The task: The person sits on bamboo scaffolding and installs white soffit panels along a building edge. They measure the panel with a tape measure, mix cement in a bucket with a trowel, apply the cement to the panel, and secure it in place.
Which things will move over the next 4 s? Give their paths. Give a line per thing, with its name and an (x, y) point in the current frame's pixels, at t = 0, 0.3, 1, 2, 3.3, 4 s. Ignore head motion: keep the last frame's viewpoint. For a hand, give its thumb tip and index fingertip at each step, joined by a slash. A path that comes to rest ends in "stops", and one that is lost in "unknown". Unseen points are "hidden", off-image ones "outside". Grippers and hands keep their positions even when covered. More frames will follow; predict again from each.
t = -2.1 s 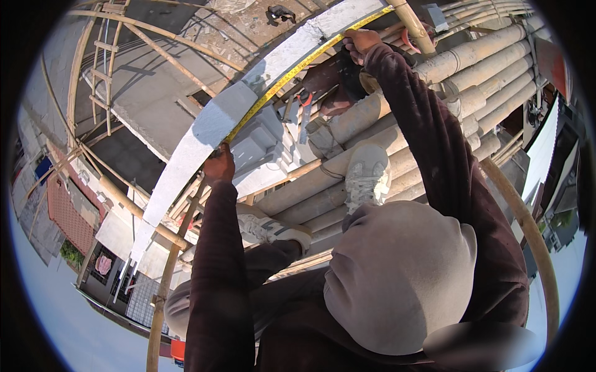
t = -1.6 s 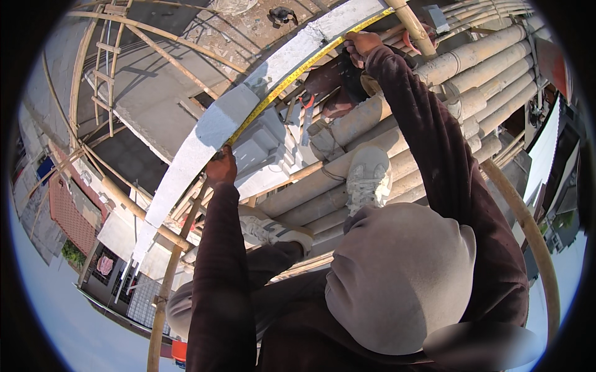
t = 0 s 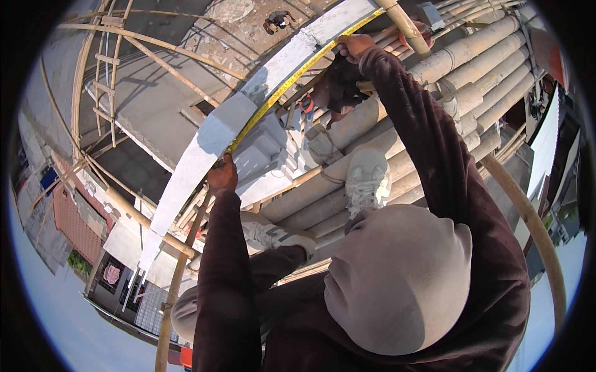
yellow tape measure: (223, 159) (230, 161) (269, 148) (267, 261) hidden hidden
left hand: (230, 151)/(224, 163) (240, 154)/(238, 161) (283, 145)/(273, 154) (285, 271)/(274, 260) outside outside
right hand: (336, 37)/(337, 42) (336, 39)/(337, 49) (331, 77)/(336, 77) (408, 352)/(432, 315) (443, 358)/(461, 326) outside

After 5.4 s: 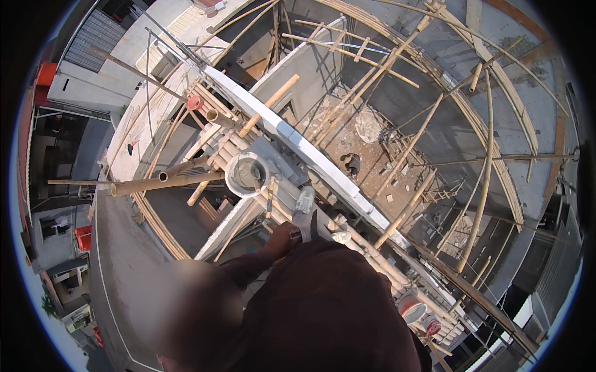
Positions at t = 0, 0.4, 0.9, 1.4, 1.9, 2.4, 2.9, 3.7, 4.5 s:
yellow tape measure: (294, 236) (296, 230) (300, 216) hidden hidden hidden hidden hidden hidden
left hand: (300, 240)/(299, 231) (302, 233)/(295, 227) (302, 223)/(301, 215) (295, 222)/(291, 213) (259, 228)/(256, 224) (254, 218)/(251, 215) (267, 200)/(265, 199) (252, 190)/(253, 191) (240, 203)/(239, 203)
right hand: (368, 281)/(374, 275) (391, 258)/(391, 255) (380, 254)/(381, 251) (347, 283)/(352, 276) (324, 302)/(321, 300) (325, 289)/(325, 285) (325, 286)/(324, 281) (325, 289)/(330, 284) (336, 297)/(337, 298)

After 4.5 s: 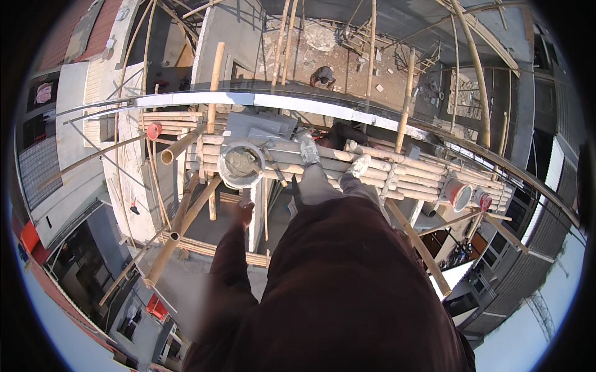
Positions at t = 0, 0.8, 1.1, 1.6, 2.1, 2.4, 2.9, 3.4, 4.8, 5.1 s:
left hand: (251, 203)/(250, 202) (244, 182)/(245, 182) (236, 166)/(236, 164) (239, 155)/(240, 151) (261, 182)/(259, 180) (275, 227)/(274, 227) (261, 242)/(259, 242) (225, 230)/(224, 231) (239, 187)/(241, 187) (241, 184)/(242, 187)
right hand: (389, 231)/(390, 229) (381, 224)/(377, 231) (376, 219)/(373, 224) (370, 210)/(367, 215) (387, 210)/(384, 212) (396, 200)/(395, 204) (410, 176)/(410, 177) (347, 149)/(350, 147) (256, 172)/(259, 164) (256, 159)/(256, 151)

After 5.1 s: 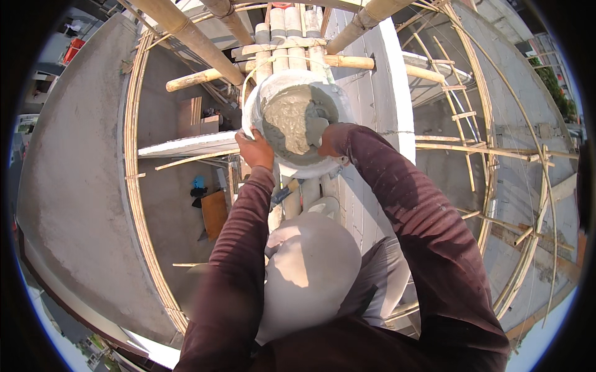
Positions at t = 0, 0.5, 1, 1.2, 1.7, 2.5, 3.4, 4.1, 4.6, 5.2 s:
small cement trowel: (317, 133) (293, 138) (308, 150) (292, 134) (303, 130) (284, 110) (315, 117) (309, 110) (300, 131) (277, 114)
right hand: (320, 154)/(332, 152) (314, 148)/(315, 148) (316, 160)/(321, 159) (307, 140)/(303, 151) (318, 150)/(319, 146) (294, 115)/(296, 114) (325, 135)/(325, 132) (318, 127)/(321, 123) (318, 134)/(320, 132) (291, 125)/(296, 125)

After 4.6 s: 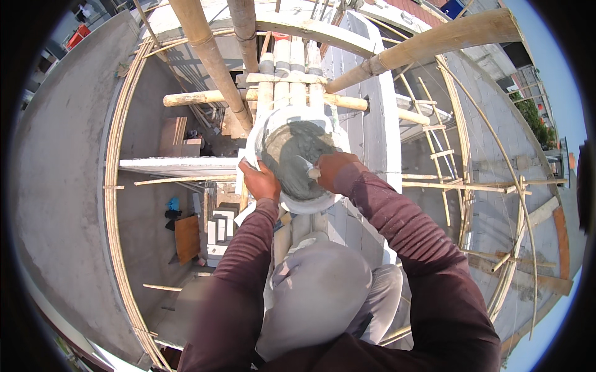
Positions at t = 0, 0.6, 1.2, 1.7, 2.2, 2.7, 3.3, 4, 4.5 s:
small cement trowel: (308, 166) (287, 147) (300, 167) (304, 154) (315, 153) (312, 153) (315, 148) (312, 153) (309, 156)
right hand: (323, 171)/(323, 169) (298, 160)/(302, 159) (316, 175)/(316, 173) (318, 165)/(318, 163) (319, 176)/(318, 173) (321, 169)/(319, 168) (319, 172)/(318, 167) (321, 173)/(322, 170) (319, 176)/(318, 175)

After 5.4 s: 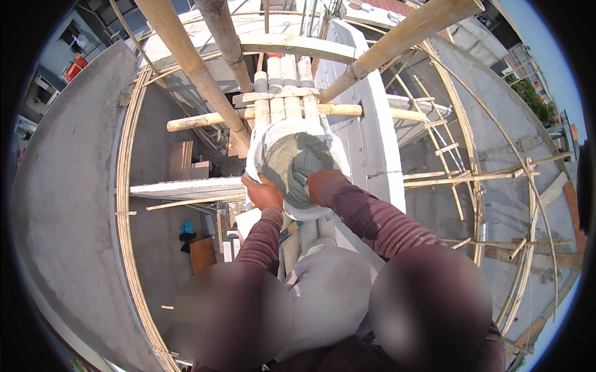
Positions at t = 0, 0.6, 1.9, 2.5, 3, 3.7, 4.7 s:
small cement trowel: (304, 179) (308, 167) (303, 173) (298, 174) (307, 157) (293, 175) (315, 155)
right hand: (315, 185)/(314, 180) (316, 184)/(313, 181) (313, 182)/(311, 179) (310, 185)/(307, 180) (311, 180)/(310, 175) (308, 184)/(309, 181) (323, 176)/(322, 171)

